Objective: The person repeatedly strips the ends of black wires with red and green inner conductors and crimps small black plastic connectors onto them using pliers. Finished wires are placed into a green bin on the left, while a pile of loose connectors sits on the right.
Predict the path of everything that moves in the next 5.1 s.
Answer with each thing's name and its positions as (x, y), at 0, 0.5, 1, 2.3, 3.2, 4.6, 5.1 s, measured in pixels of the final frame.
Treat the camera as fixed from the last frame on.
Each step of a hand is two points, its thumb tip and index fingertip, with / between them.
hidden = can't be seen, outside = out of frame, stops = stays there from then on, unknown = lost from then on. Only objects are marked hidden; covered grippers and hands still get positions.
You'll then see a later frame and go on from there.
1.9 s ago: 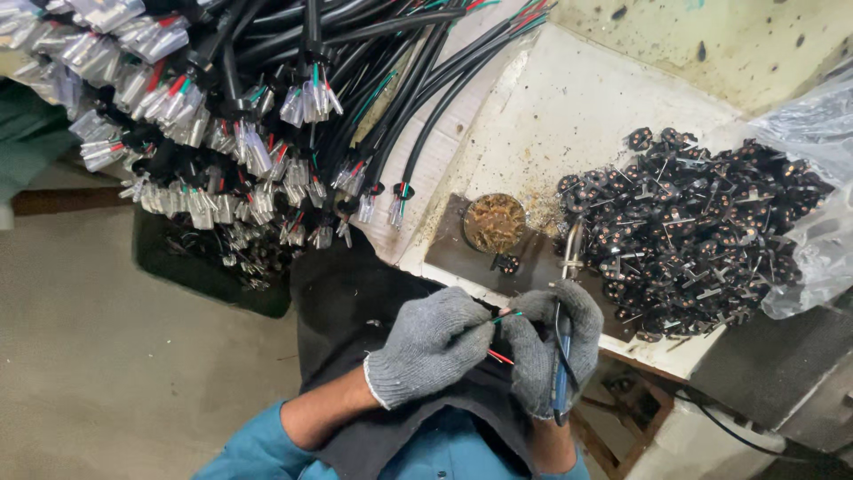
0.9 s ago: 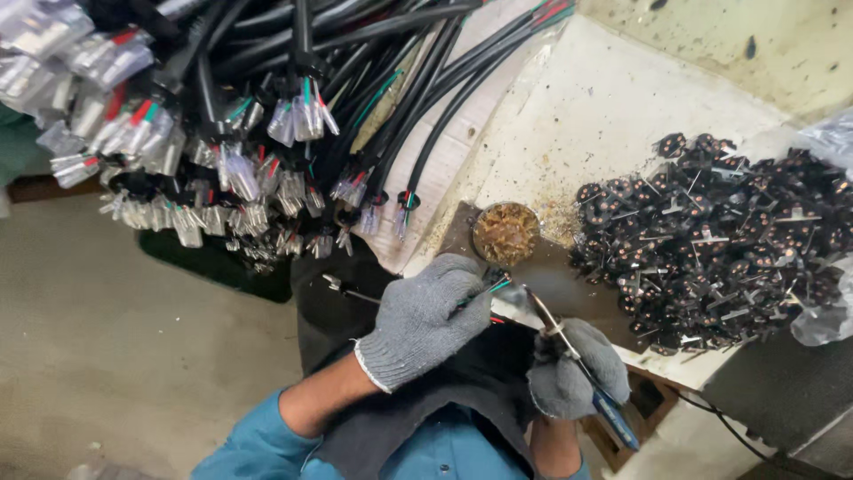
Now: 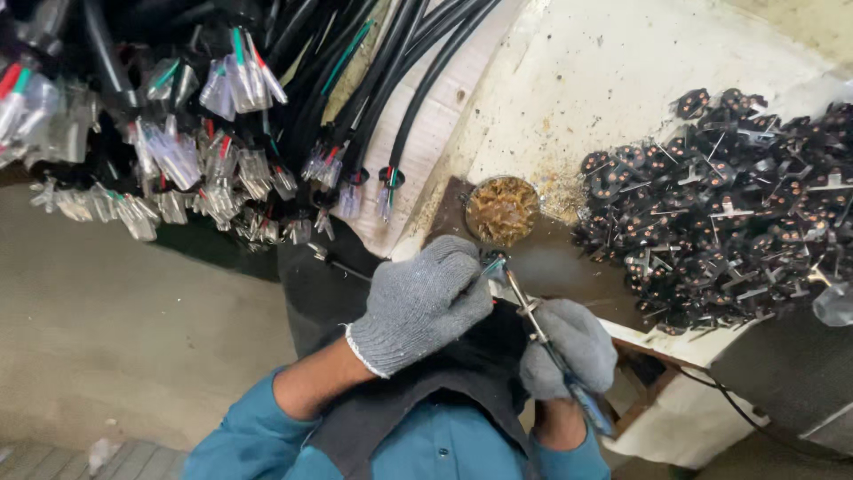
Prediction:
blue-handled soldering iron: (554, 353) (542, 349) (574, 341) (613, 320) (587, 328) (560, 325) (604, 315)
black cable with red and green wires: (458, 291) (463, 288) (464, 294) (464, 285) (461, 295) (473, 309) (438, 280)
small round black connector: (494, 261) (494, 261) (494, 261) (494, 261) (494, 261) (514, 297) (481, 264)
left hand: (488, 291)/(472, 279) (495, 287)/(475, 277) (496, 293)/(476, 282) (492, 281)/(473, 275) (489, 285)/(469, 284) (492, 326)/(489, 305) (468, 272)/(456, 264)
right hand: (537, 318)/(538, 307) (527, 334)/(538, 309) (551, 314)/(559, 303) (594, 303)/(582, 284) (583, 343)/(619, 316) (501, 310)/(544, 300) (553, 281)/(614, 290)

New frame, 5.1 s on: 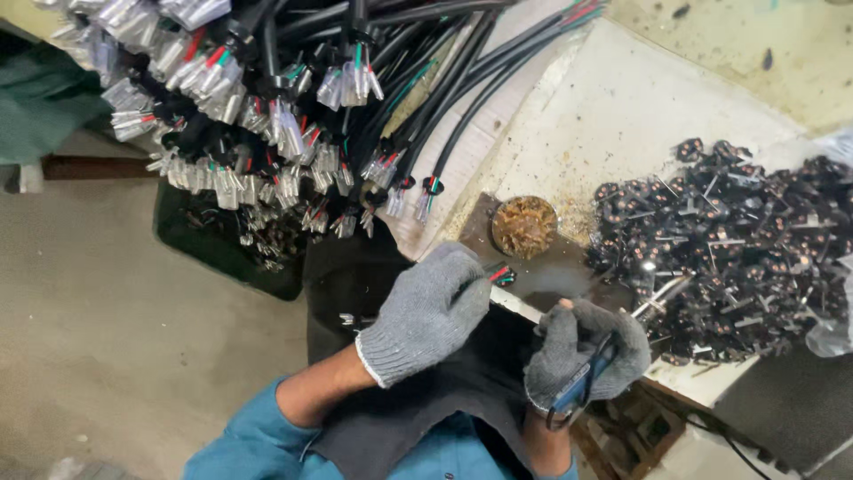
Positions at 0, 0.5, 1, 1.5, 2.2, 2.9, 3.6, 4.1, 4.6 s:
blue-handled soldering iron: (610, 344) (536, 323) (540, 336) (541, 328) (563, 375) (552, 377) (567, 381) (545, 379) (560, 368)
black cable with red and green wires: (460, 293) (460, 301) (467, 299) (468, 303) (474, 302) (472, 305) (474, 307) (472, 307) (473, 299)
left hand: (489, 288)/(478, 280) (480, 295)/(478, 291) (495, 296)/(488, 284) (502, 307)/(483, 292) (510, 305)/(486, 299) (506, 310)/(483, 299) stops
right hand: (563, 309)/(620, 320) (498, 307)/(518, 293) (512, 299)/(530, 283) (507, 298)/(523, 299) (545, 351)/(550, 334) (534, 350)/(532, 340) (547, 350)/(548, 344) (531, 352)/(531, 344) (544, 339)/(545, 327)

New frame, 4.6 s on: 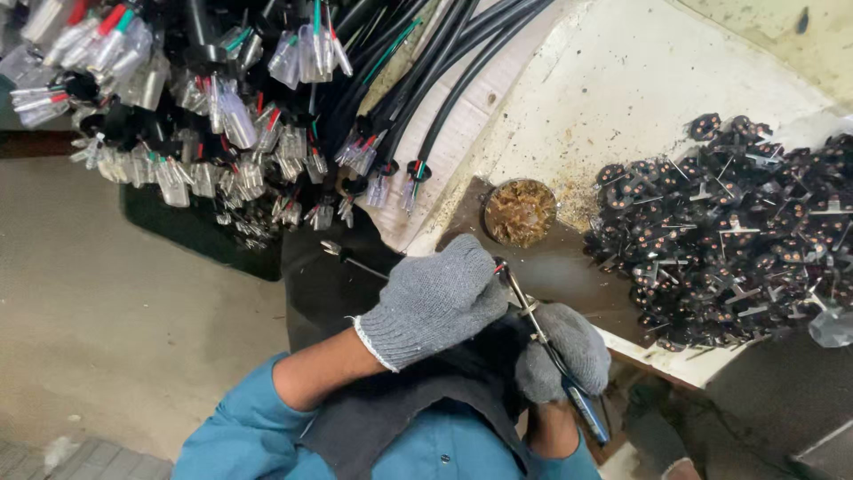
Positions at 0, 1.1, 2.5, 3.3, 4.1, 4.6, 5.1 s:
blue-handled soldering iron: (553, 353) (694, 448) (619, 343) (522, 323) (560, 293) (632, 369) (591, 318)
black cable with red and green wires: (464, 285) (460, 282) (446, 271) (445, 279) hidden hidden hidden
small round black connector: (500, 265) (500, 265) (479, 253) (485, 259) hidden hidden hidden
small round black connector: hidden hidden hidden (559, 297) (570, 267) (581, 263) (581, 263)
left hand: (503, 300)/(480, 282) (498, 284)/(480, 275) (476, 266)/(458, 259) (477, 267)/(457, 258) unknown
right hand: (537, 324)/(539, 310) (630, 370)/(641, 350) (586, 281)/(623, 277) (537, 292)/(542, 267) (542, 268)/(562, 261) (585, 302)/(591, 298) (568, 315)/(587, 297)

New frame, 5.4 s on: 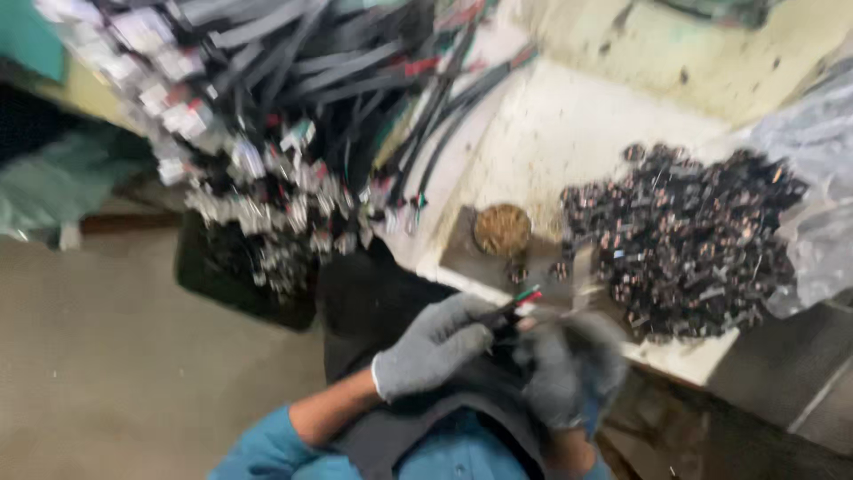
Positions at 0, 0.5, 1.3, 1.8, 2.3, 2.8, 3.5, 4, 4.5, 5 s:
blue-handled soldering iron: (586, 340) (695, 362) (571, 336) (565, 335) (538, 327) (572, 368) (549, 375) (545, 382) (563, 378) (574, 370)
black cable with red and green wires: (486, 320) (457, 343) (475, 342) (476, 349) (456, 300) (476, 313) (475, 317) (478, 314) stops
small round black connector: (517, 272) (517, 272) (517, 272) (517, 272) (499, 280) stops
left hand: (481, 339)/(496, 323) (475, 343)/(480, 339) (501, 335)/(499, 339) (497, 340)/(494, 328) (480, 289)/(469, 282) (500, 309)/(489, 295) (504, 318)/(493, 304) (509, 312)/(494, 304) stops
right hand: (547, 330)/(583, 319) (569, 345)/(626, 329) (519, 334)/(564, 299) (522, 328)/(567, 294) (539, 312)/(540, 295) (553, 365)/(562, 341) (543, 357)/(545, 342) (525, 366)/(530, 352) (547, 364)/(555, 349) (555, 363)/(561, 345)

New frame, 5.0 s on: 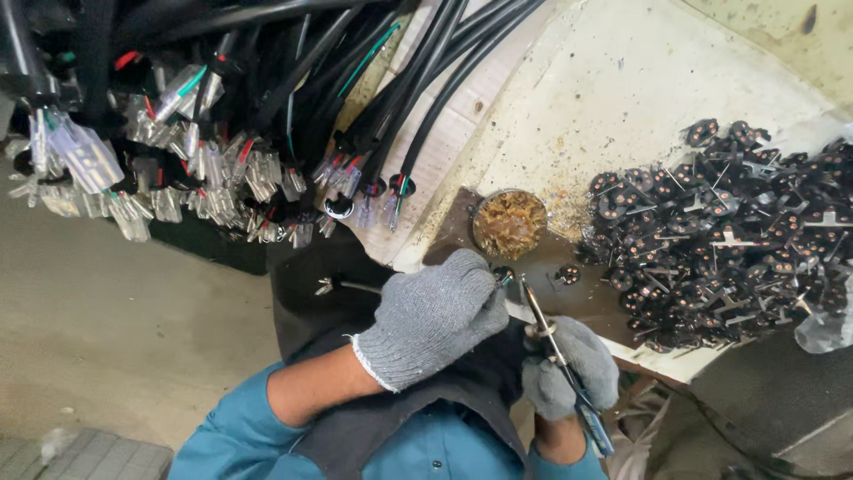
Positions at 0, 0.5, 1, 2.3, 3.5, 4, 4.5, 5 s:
blue-handled soldering iron: (562, 363) (554, 365) (548, 361) (573, 363) (629, 351) (569, 296) (578, 322) (561, 334)
black cable with red and green wires: (467, 299) (467, 299) (466, 295) (466, 294) (465, 293) (443, 283) (453, 293) (459, 320)
small round black connector: (504, 276) (504, 276) (504, 276) (504, 276) (504, 276) (478, 265) (498, 276) (505, 307)
small round black connector: (568, 275) (568, 275) (568, 275) (568, 275) (568, 275) (571, 251) (549, 255) (549, 255)
left hand: (506, 305)/(484, 296) (505, 318)/(491, 294) (507, 304)/(484, 293) (500, 295)/(482, 289) (500, 291)/(481, 288) (473, 281)/(454, 276) (487, 318)/(483, 290) (492, 340)/(488, 326)
right hand: (545, 357)/(550, 330) (533, 353)/(537, 327) (526, 343)/(532, 325) (536, 343)/(540, 316) (611, 317)/(630, 294) (552, 280)/(567, 259) (551, 321)/(569, 309) (506, 324)/(539, 311)

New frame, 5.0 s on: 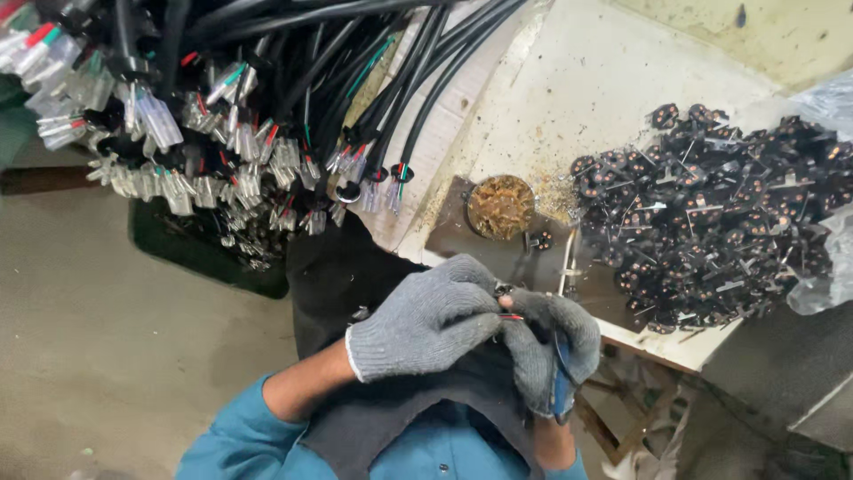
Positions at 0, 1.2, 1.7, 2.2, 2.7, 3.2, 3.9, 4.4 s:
blue-handled soldering iron: (564, 327) (541, 320) (532, 308) (529, 302) (533, 310) (551, 354) (560, 353) (556, 349)
black cable with red and green wires: (464, 315) (436, 295) (457, 284) stops
small round black connector: (503, 289) (481, 274) (495, 271) (491, 270) stops
left hand: (494, 326)/(489, 314) (468, 280)/(458, 276) (480, 279)/(473, 266) (483, 283)/(480, 275) (488, 292)/(468, 279) stops
right hand: (510, 322)/(541, 306) (482, 301)/(514, 279) (498, 283)/(510, 276) (495, 281)/(511, 276) (508, 284)/(516, 281) (537, 328)/(537, 315) (535, 325)/(533, 315) (538, 328)/(540, 314)

